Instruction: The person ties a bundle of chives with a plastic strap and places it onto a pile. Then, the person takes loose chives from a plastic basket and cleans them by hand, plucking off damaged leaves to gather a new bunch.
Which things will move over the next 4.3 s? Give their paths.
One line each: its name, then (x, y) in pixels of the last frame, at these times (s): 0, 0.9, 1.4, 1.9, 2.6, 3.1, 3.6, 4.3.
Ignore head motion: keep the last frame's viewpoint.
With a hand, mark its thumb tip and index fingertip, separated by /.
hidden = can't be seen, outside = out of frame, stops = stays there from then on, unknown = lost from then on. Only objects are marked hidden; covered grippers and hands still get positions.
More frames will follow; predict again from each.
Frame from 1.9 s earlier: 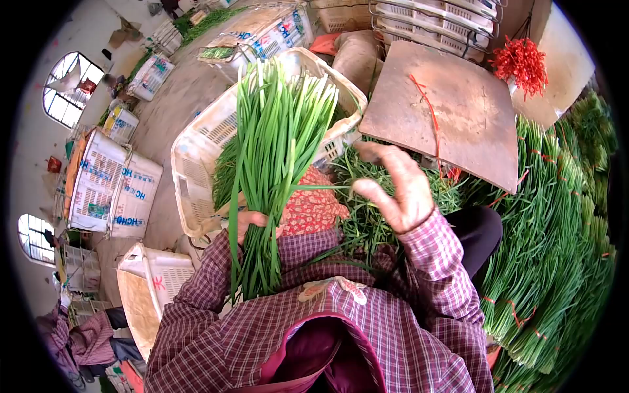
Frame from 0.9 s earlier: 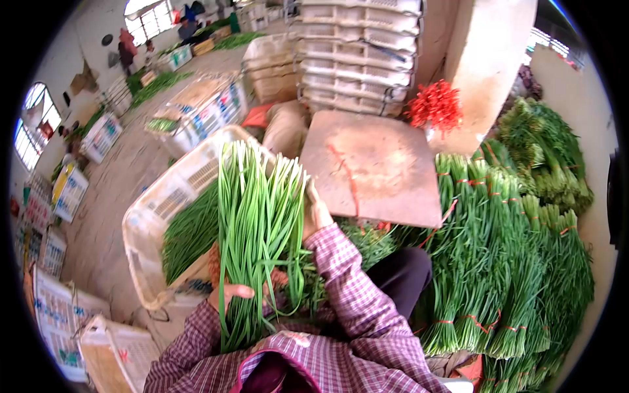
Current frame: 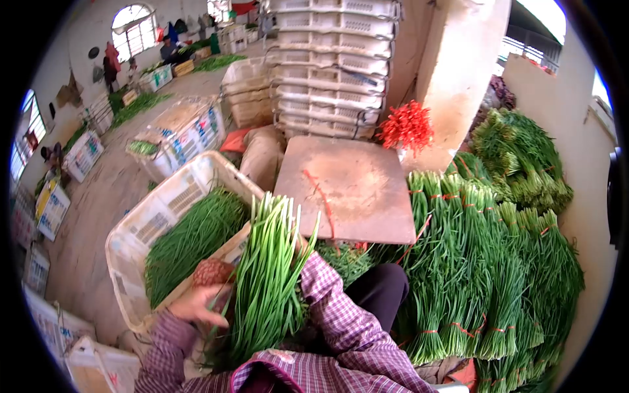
bunch of green chives: (269, 275) (197, 270) (189, 275) (186, 281) (142, 304) (152, 292) (156, 291) (151, 300)
smaller bunch of green chives: hidden hidden hidden (212, 263) (330, 228) (221, 306) (239, 293) (298, 286)
left hand: (226, 326)/(234, 289) (193, 251)/(173, 209) (167, 239)/(170, 224) (165, 242)/(170, 223) (73, 244)/(78, 229) (93, 237)/(96, 231) (101, 231)/(104, 227) (83, 228)/(89, 209)
right hand: (281, 207)/(258, 209) (184, 228)/(197, 206) (163, 234)/(179, 196) (179, 224)/(179, 207) (351, 155)/(349, 137) (174, 278)/(171, 263) (198, 267)/(199, 265) (278, 230)/(270, 208)

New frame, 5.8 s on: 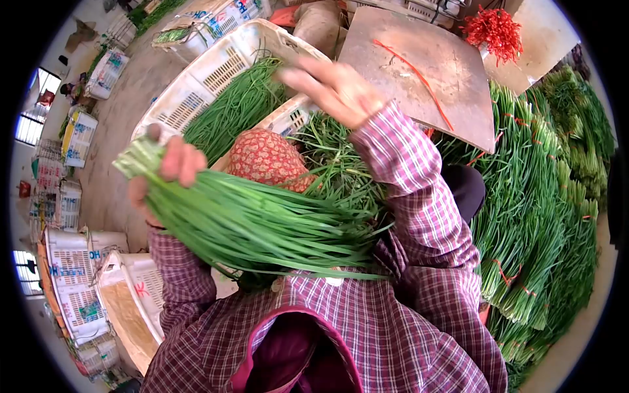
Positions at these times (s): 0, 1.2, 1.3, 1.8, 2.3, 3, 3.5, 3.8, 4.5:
bunch of green chives: (246, 216) (195, 189) (187, 194) (146, 147) (131, 122) (115, 118) (233, 171) (245, 172) (237, 180)
left hand: (141, 182)/(162, 122) (148, 126)/(190, 72) (143, 130)/(186, 75) (54, 121)/(61, 89) (84, 68)/(105, 37) (238, 106)/(223, 56) (339, 202)/(336, 202) (342, 224)/(338, 217) (342, 222)/(340, 221)
right hand: (287, 75)/(279, 77) (243, 149)/(230, 144) (232, 151)/(218, 148) (318, 121)/(304, 120) (128, 100)/outside (183, 129)/(183, 75) (330, 149)/(321, 123) (269, 136)/(275, 133) (195, 133)/(192, 134)

